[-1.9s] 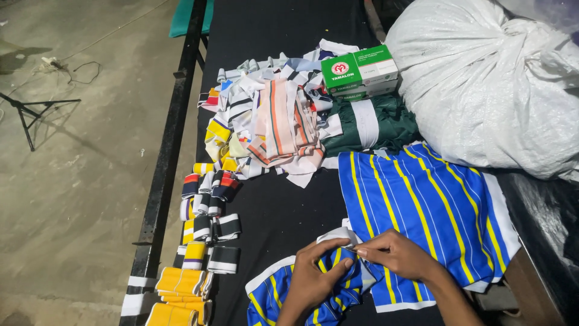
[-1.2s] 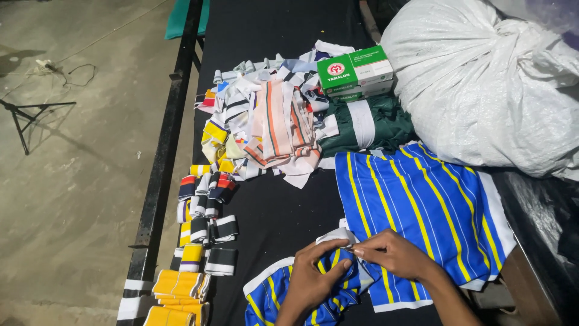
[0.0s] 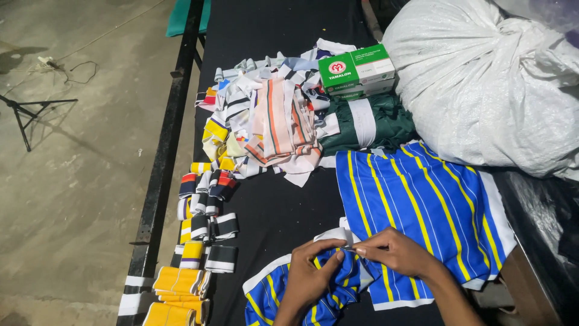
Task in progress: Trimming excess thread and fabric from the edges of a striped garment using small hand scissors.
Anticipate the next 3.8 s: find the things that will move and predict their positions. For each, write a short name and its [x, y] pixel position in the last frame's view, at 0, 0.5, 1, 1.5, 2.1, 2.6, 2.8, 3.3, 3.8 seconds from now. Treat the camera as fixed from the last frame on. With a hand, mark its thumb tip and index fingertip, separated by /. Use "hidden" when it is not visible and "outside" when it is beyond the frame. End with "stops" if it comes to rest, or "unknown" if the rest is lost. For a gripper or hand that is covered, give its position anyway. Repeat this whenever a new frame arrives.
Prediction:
right hand: [358, 251]/[357, 265] [356, 253]/[358, 270] [357, 253]/[350, 265] [355, 253]/[358, 269] [356, 253]/[347, 259] [357, 254]/[351, 262] [355, 254]/[371, 269] [355, 252]/[381, 262] [355, 253]/[368, 269]

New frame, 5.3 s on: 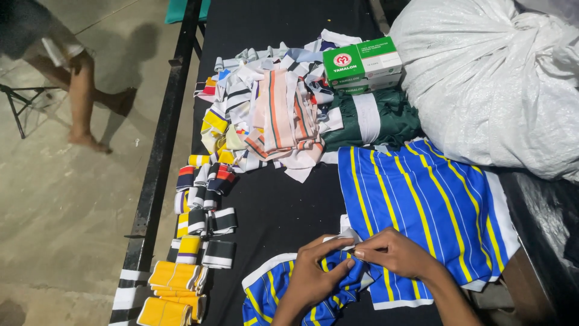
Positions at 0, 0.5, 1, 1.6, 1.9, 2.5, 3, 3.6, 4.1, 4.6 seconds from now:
right hand: [355, 253]/[377, 267] [355, 253]/[375, 268] [354, 253]/[376, 267] [354, 253]/[378, 266] [354, 252]/[379, 265] [354, 253]/[381, 265] [354, 253]/[375, 268] [355, 253]/[362, 272] [357, 254]/[357, 268] [354, 254]/[372, 270]

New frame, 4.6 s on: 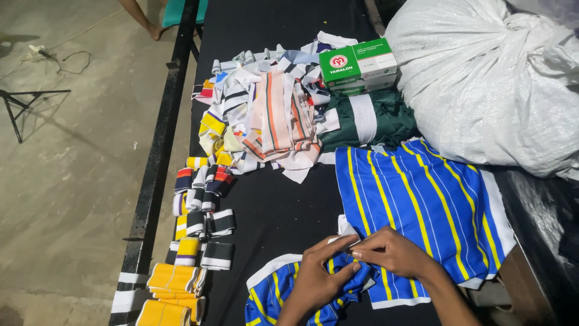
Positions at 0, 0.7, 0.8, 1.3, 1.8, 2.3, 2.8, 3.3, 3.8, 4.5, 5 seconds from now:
small thread scissors: [361, 250] [362, 250] [362, 250] [360, 249] [361, 250] [362, 250] [377, 229] [386, 235] [389, 235] [382, 231] [382, 229]
left hand: [360, 263]/[359, 237] [360, 263]/[358, 233] [359, 264]/[357, 232] [359, 262]/[351, 224] [362, 265]/[355, 228] [359, 260]/[354, 228] [333, 244]/[331, 228] [344, 258]/[339, 243] [321, 240]/[310, 256] [338, 249]/[335, 247] [324, 266]/[338, 261]
right hand: [352, 253]/[370, 269] [352, 254]/[365, 270] [352, 253]/[360, 270] [354, 253]/[343, 250] [353, 254]/[353, 267] [355, 253]/[343, 251] [365, 238]/[348, 224] [368, 247]/[371, 249] [371, 246]/[370, 251] [366, 238]/[365, 244] [363, 236]/[361, 238]

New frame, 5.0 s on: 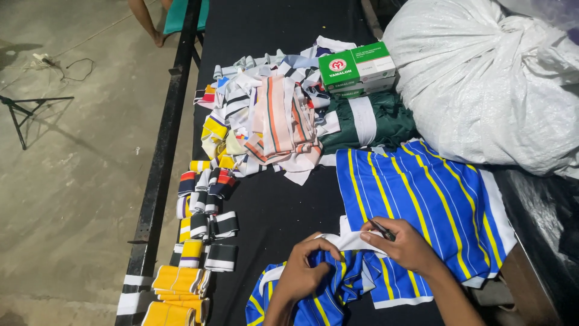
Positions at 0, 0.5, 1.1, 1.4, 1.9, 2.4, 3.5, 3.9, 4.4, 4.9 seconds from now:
small thread scissors: [381, 229] [379, 227] [377, 231] [369, 243] [366, 246] [364, 250] [368, 244] [368, 247] [368, 250] [365, 251]
left hand: [325, 267]/[338, 261] [339, 255]/[347, 253] [334, 246]/[338, 237] [339, 247]/[339, 242] [337, 249]/[341, 233] [337, 246]/[341, 244] [340, 248]/[342, 241] [341, 250]/[341, 240] [342, 253]/[344, 239] [346, 257]/[347, 241]
right hand: [363, 236]/[361, 239] [363, 231]/[359, 232] [360, 234]/[353, 226] [357, 248]/[347, 245] [358, 251]/[344, 249] [349, 262]/[341, 256] [360, 251]/[348, 244] [359, 254]/[345, 245] [358, 259]/[345, 249] [356, 258]/[347, 252]

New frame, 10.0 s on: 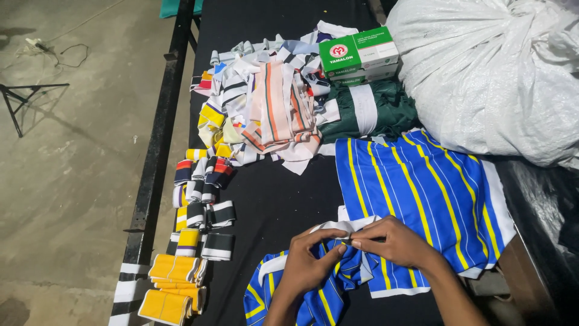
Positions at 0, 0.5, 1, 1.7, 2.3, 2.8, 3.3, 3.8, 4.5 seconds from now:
right hand: [353, 245]/[344, 241] [353, 245]/[345, 242] [354, 242]/[344, 238] [349, 241]/[349, 253] [351, 242]/[342, 239] [349, 243]/[342, 248] [349, 244]/[347, 253] [354, 243]/[344, 238] [353, 243]/[356, 254]

